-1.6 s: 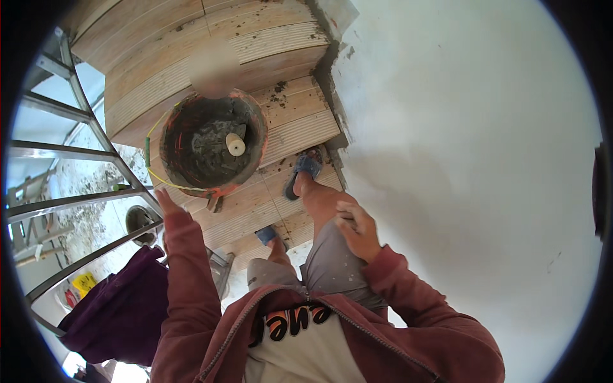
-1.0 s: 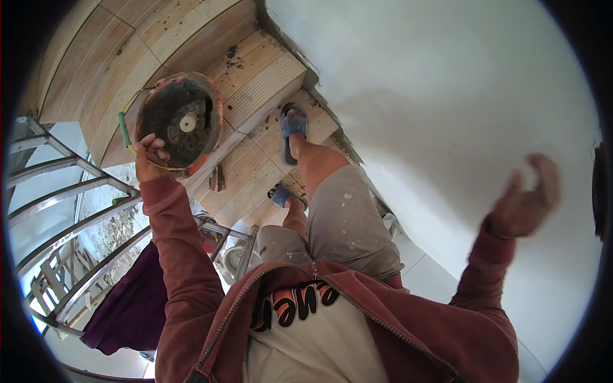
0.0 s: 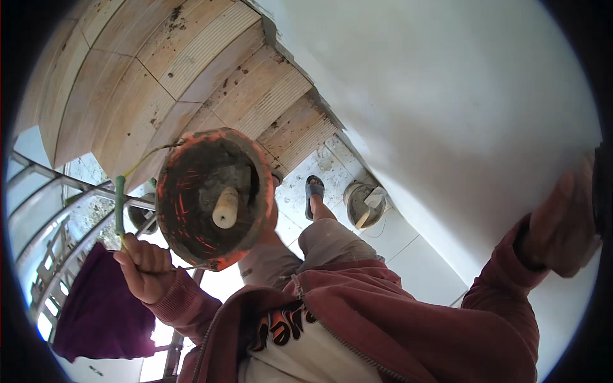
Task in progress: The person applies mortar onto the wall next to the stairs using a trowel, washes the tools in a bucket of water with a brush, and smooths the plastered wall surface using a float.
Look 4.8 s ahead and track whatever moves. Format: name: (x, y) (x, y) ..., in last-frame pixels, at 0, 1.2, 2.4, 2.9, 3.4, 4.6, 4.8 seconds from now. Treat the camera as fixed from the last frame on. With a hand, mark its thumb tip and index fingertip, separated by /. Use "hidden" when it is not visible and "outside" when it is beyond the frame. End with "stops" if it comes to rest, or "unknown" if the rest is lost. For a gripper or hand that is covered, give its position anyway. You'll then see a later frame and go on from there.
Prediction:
orange mortar bucket with yellow handle: (215, 198) (202, 161) stops
trowel with pale wooden handle: (226, 208) (222, 169) stops
red water bucket: (178, 217) (178, 217) (178, 217) (178, 217) (174, 217) (238, 329) (259, 307)
dark rectangular plastering float: hidden hidden (177, 211) (177, 211) (177, 211) (238, 269) (254, 282)
left hand: (115, 251)/(136, 261) (173, 198)/(176, 193) (239, 277)/(232, 272) (206, 226)/(197, 221) (189, 202)/(188, 201) (222, 315)/(217, 307) (251, 307)/(249, 308)
right hand: (555, 192)/(570, 189) (414, 203)/(410, 189) outside/(149, 372) outside unknown

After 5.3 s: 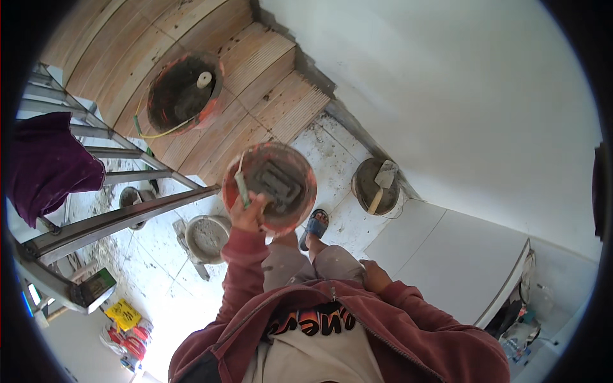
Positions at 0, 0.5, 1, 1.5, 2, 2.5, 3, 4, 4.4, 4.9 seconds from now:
red water bucket: (270, 188) (254, 130) (256, 139) stops
dark rectangular plastering float: (276, 185) (263, 133) (262, 138) (262, 149) (262, 151) (267, 148) (264, 147) (249, 170) (249, 169) (257, 168)
paintbrush with green-tipped handle: hidden hidden (252, 151) (253, 164) hidden hidden hidden hidden (265, 124) (253, 129)
left hand: (259, 195)/(254, 199) (265, 140)/(258, 145) (218, 164)/(224, 167) (226, 179)/(218, 185) (249, 160)/(245, 156) (257, 146)/(250, 146) (260, 143)/(249, 148) (237, 168)/(229, 168) (231, 171)/(231, 165) (236, 162)/(244, 156)
right hand: (363, 273)/(366, 259) (353, 229)/(355, 221) (280, 157)/(276, 146) (269, 145)/(270, 131) (262, 144)/(263, 136) (278, 153)/(278, 151) (277, 152)/(276, 150) (269, 155)/(266, 154) (268, 133)/(265, 129) (260, 140)/(256, 135)

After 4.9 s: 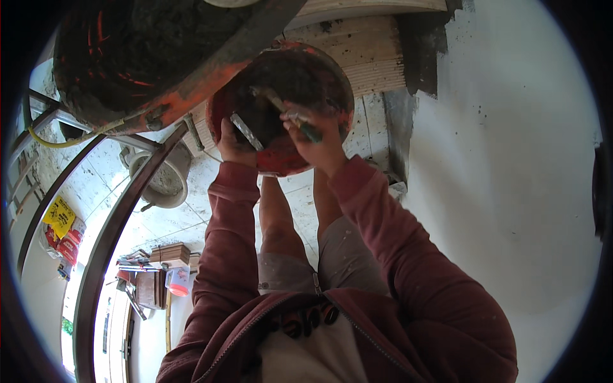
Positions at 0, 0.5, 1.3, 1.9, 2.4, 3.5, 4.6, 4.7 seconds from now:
dark rectangular plastering float: (251, 123) (248, 124) (245, 119) (248, 145) (262, 137) (251, 119) (229, 119) (227, 118)
paintbrush with green-tipped handle: (285, 110) (298, 97) (267, 146) (276, 108) (292, 93) (282, 126) (278, 133) (280, 132)
left hand: (223, 119)/(239, 106) (217, 117)/(234, 107) (219, 120)/(235, 110) (246, 137)/(243, 125) (253, 145)/(252, 134) (260, 130)/(247, 114) (245, 125)/(219, 124) (246, 126)/(220, 123)
right hand: (288, 136)/(284, 120) (285, 104)/(282, 97) (268, 153)/(263, 138) (273, 113)/(274, 109) (286, 102)/(282, 96) (289, 132)/(280, 125) (276, 141)/(275, 133) (280, 137)/(278, 129)

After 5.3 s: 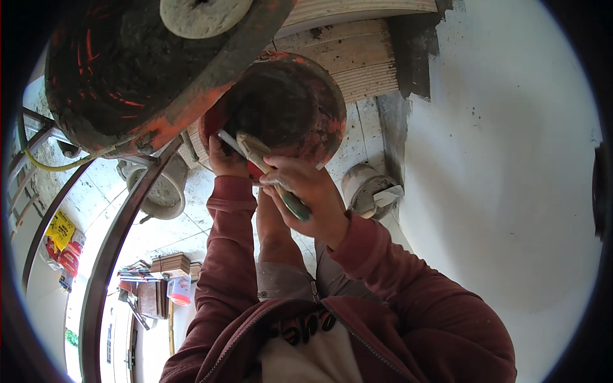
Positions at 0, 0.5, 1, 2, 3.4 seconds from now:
red water bucket: (274, 117) (274, 117) (274, 117) (274, 117) (219, 234)
dark rectangular plastering float: (235, 142) (243, 135) (247, 149) (298, 136) (284, 233)
paintbrush with green-tipped handle: (272, 175) (283, 149) (291, 119) hidden hidden
left hand: (232, 134)/(228, 121) (220, 132)/(230, 125) (225, 156)/(224, 144) (248, 181)/(227, 172) (225, 261)/(231, 254)
right hand: (277, 180)/(275, 171) (281, 155)/(278, 145) (285, 125)/(287, 116) (308, 131)/(309, 121) (283, 227)/(281, 226)

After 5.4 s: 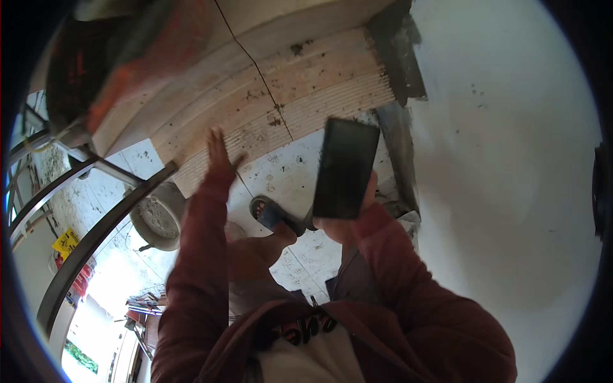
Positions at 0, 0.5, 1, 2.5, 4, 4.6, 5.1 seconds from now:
dark rectangular plastering float: (345, 169) (316, 94) (452, 119) (422, 126) (430, 125) (433, 110) (427, 112)
left hand: (245, 159)/(221, 137) (259, 137)/(213, 122) (260, 130)/(216, 112) (262, 130)/(222, 110) unknown
right hand: (362, 161)/(340, 156) (336, 93)/(316, 88) (448, 131)/(458, 119) (413, 129)/(405, 116) (421, 131)/(412, 115) (423, 121)/(412, 104) (423, 121)/(411, 105)

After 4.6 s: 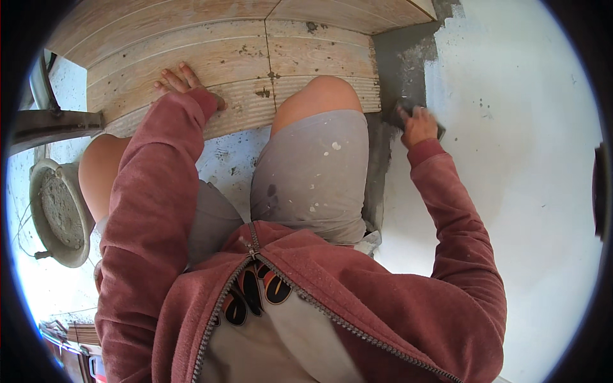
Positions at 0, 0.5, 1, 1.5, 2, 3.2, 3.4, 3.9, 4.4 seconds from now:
dark rectangular plastering float: (419, 120) (409, 121) (410, 129) (405, 133) (405, 122) (418, 89) (430, 83) (420, 80) (422, 61)
right hand: (407, 129)/(397, 111) (404, 130)/(394, 113) (401, 139)/(391, 124) (398, 135)/(387, 121) (396, 130)/(387, 117) (412, 92)/(404, 82) (418, 89)/(409, 77) (414, 85)/(401, 70) (411, 68)/(408, 60)

